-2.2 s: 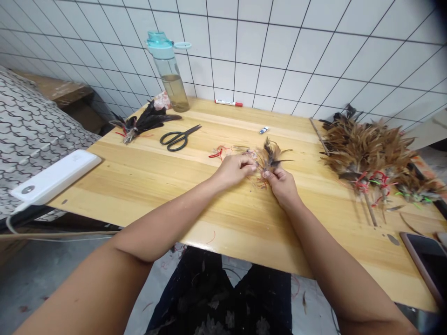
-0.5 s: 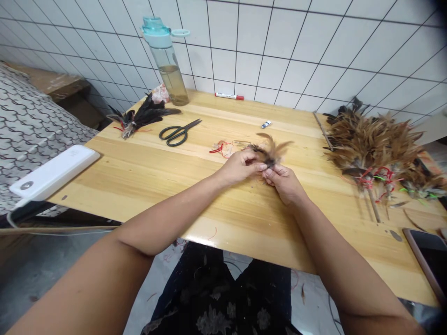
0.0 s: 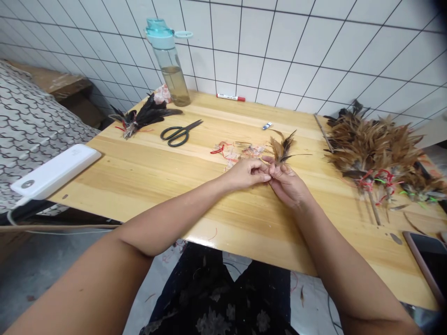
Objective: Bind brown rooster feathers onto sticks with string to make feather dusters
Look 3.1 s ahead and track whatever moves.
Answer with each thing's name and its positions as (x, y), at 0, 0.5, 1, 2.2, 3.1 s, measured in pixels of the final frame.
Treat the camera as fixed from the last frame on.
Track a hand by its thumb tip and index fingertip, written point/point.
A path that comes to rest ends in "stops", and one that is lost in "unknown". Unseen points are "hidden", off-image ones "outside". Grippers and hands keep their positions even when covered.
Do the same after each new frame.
small bunch of brown feathers: (280, 153) (289, 149) (290, 147) (302, 147) (283, 151)
left hand: (271, 178)/(269, 178) (263, 164)/(260, 166) (220, 137)/(225, 136) (263, 141)/(264, 143) (278, 152)/(271, 153)
right hand: (270, 166)/(271, 170) (277, 160)/(279, 164) (279, 160)/(281, 165) (291, 155)/(292, 162) (278, 162)/(278, 170)

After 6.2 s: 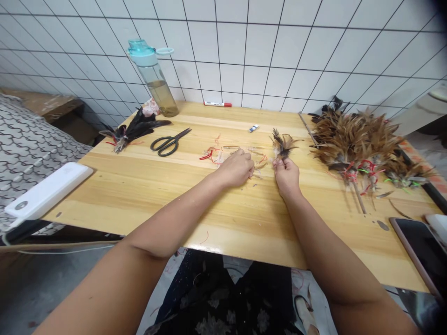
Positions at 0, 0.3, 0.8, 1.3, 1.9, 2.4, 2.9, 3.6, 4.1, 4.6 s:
small bunch of brown feathers: (283, 148) (277, 148) (267, 152) (276, 147) (265, 153) (265, 153) (277, 149) stops
left hand: (250, 173)/(249, 175) (250, 154)/(249, 156) (259, 159)/(255, 153) (251, 160)/(253, 162) (257, 160)/(256, 165) (261, 161)/(258, 166) (231, 140)/(236, 137) (226, 147)/(229, 147) (226, 140)/(232, 141) (241, 148)/(244, 148)
right hand: (277, 159)/(273, 164) (272, 159)/(270, 165) (262, 162)/(262, 169) (270, 157)/(269, 163) (262, 163)/(266, 171) (259, 167)/(262, 170) (268, 158)/(271, 164) (266, 159)/(272, 164) unknown

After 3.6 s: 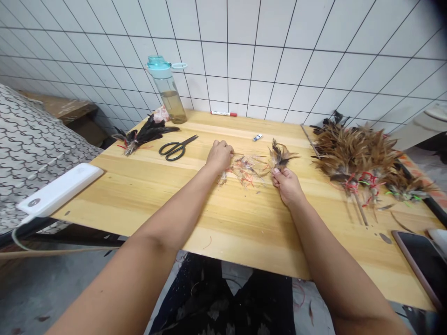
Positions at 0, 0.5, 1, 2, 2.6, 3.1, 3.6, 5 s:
left hand: (231, 154)/(233, 154) (232, 148)/(237, 149) (245, 155)/(248, 156) (259, 165)/(264, 168) (264, 169)/(267, 170) (259, 158)/(260, 160) (272, 172)/(268, 177) (229, 156)/(233, 157)

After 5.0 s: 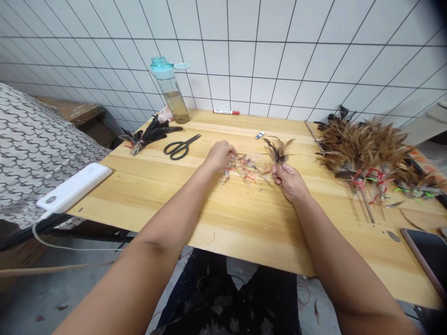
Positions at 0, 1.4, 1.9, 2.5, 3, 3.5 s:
left hand: (231, 155)/(236, 155) (242, 156)/(242, 156) (242, 152)/(246, 152) (245, 158)/(247, 158) (248, 158)/(252, 159) (265, 167)/(266, 170)

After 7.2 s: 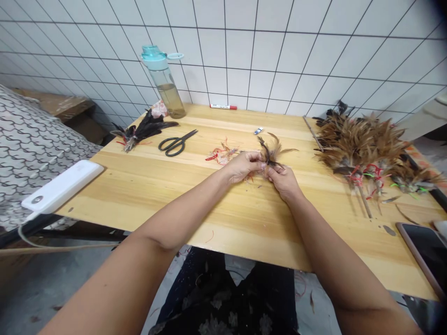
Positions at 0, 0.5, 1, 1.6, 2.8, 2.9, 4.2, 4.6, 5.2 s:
small bunch of brown feathers: (270, 154) (271, 153) (276, 151) (276, 150) (282, 149) (281, 150) (274, 154) (278, 154) (268, 154)
left hand: (271, 167)/(262, 165) (250, 147)/(250, 146) (216, 154)/(211, 159) (239, 148)/(237, 145) (234, 165)/(236, 167) (235, 162)/(239, 161) (270, 167)/(265, 172) (268, 167)/(270, 170) (242, 147)/(243, 144)
right hand: (263, 165)/(268, 176) (268, 163)/(267, 172) (270, 161)/(271, 170) (269, 161)/(268, 166) (277, 155)/(279, 168) (277, 156)/(279, 168) (265, 160)/(271, 174) (268, 158)/(270, 169) (263, 162)/(267, 174)

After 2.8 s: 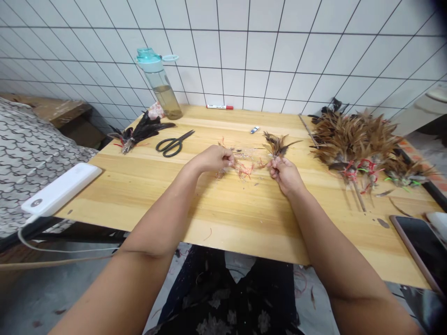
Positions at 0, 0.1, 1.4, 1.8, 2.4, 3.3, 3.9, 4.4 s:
small bunch of brown feathers: (277, 147) (277, 148) (269, 151) (273, 151) (264, 152) (267, 150) (267, 151) (262, 154)
left hand: (231, 164)/(233, 165) (232, 161)/(235, 160) (265, 164)/(261, 170) (263, 165)/(266, 168) (238, 146)/(239, 143) (230, 158)/(235, 160) (230, 155)/(235, 153) (251, 165)/(254, 167)
right hand: (272, 153)/(275, 165) (272, 154)/(274, 166) (261, 158)/(267, 172) (264, 156)/(266, 167) (259, 160)/(263, 172) (262, 157)/(266, 170) (260, 158)/(265, 172) (257, 161)/(262, 173)

